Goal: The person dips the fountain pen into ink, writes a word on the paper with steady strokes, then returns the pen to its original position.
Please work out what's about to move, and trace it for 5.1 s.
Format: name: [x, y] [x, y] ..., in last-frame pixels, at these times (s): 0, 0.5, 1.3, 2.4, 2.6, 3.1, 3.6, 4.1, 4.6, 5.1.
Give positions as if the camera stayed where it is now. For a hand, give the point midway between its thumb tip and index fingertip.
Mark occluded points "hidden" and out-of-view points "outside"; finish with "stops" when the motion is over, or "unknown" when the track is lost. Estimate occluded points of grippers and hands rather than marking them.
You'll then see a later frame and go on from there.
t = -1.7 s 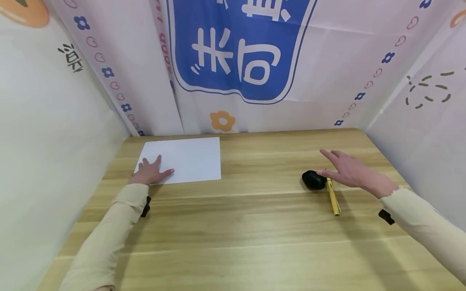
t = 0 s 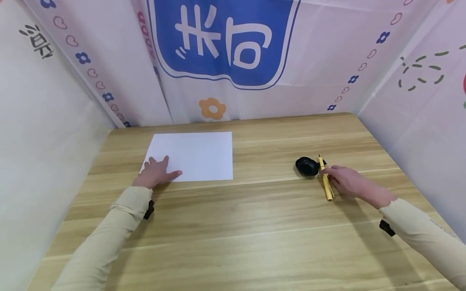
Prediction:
white sheet of paper: [190, 156] [190, 156] [198, 160] [210, 167] stops
yellow fountain pen: [325, 179] [326, 179] [330, 178] [337, 169] [341, 166] [343, 159] [341, 158] [340, 160] [338, 159] [336, 160]
left hand: [168, 164] [168, 164] [174, 167] [187, 176] [190, 178] stops
right hand: [318, 177] [317, 177] [323, 177] [326, 168] [328, 166] [327, 161] [324, 159] [321, 161] [318, 160] [317, 160]

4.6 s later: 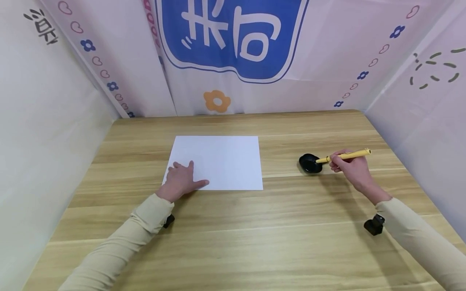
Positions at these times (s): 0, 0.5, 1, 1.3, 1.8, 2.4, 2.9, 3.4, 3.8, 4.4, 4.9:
white sheet of paper: [215, 162] [215, 163] [226, 166] [226, 166] [226, 165] [226, 166] [233, 168] stops
yellow fountain pen: [343, 157] [341, 158] [340, 159] [337, 158] [337, 160] [337, 160] [333, 156] [297, 148] [248, 145] [230, 143] [228, 144]
left hand: [192, 171] [193, 172] [206, 176] [205, 176] [205, 176] [205, 176] [211, 180] [215, 181] stops
right hand: [323, 157] [321, 158] [320, 159] [318, 159] [318, 160] [318, 161] [313, 156] [277, 150] [233, 149] [215, 147] [214, 147]

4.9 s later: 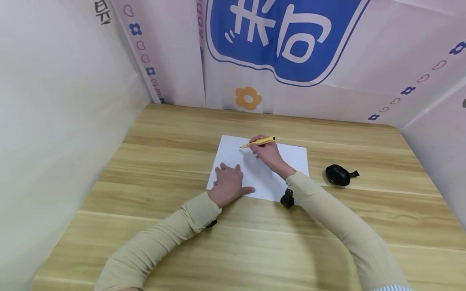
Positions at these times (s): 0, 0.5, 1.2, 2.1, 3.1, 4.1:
yellow fountain pen: [258, 142] [258, 144] [261, 145] [262, 142] [263, 145] [286, 148]
right hand: [243, 144] [243, 146] [246, 146] [248, 143] [247, 147] [269, 150]

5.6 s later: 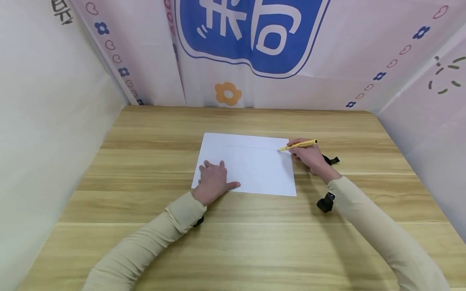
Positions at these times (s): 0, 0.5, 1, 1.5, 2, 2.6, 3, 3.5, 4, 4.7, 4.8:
yellow fountain pen: [299, 145] [303, 146] [300, 143] [267, 133] [265, 133] [264, 136] [260, 145] [261, 148] [257, 151] [251, 156] [251, 157]
right hand: [282, 147] [287, 148] [282, 145] [252, 136] [249, 136] [248, 139] [245, 148] [245, 150] [241, 153] [235, 159] [234, 160]

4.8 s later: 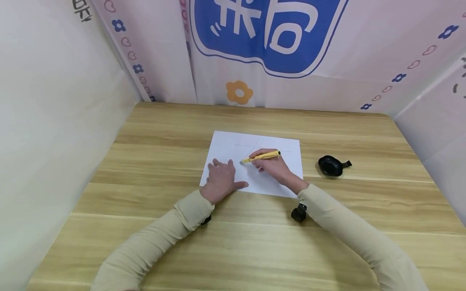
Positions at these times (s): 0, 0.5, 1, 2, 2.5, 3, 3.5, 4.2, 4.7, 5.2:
yellow fountain pen: [261, 157] [257, 161] [255, 163] [269, 146] [273, 142] [274, 143] [276, 145] [281, 149] [285, 153] [289, 156]
right hand: [244, 160] [240, 164] [238, 167] [252, 149] [257, 143] [258, 144] [259, 146] [265, 151] [268, 154] [271, 157]

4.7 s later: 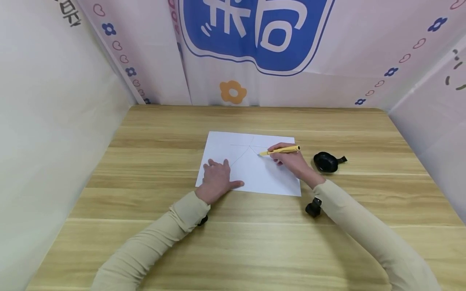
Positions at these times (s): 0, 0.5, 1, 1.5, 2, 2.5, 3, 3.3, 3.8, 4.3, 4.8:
yellow fountain pen: [280, 151] [283, 154] [286, 156] [288, 158] [293, 161] [298, 165] [305, 169] [309, 171] [315, 175] [321, 178] [322, 179]
right hand: [263, 153] [266, 156] [268, 158] [271, 160] [274, 162] [280, 166] [286, 170] [289, 172] [295, 176] [300, 178] [301, 179]

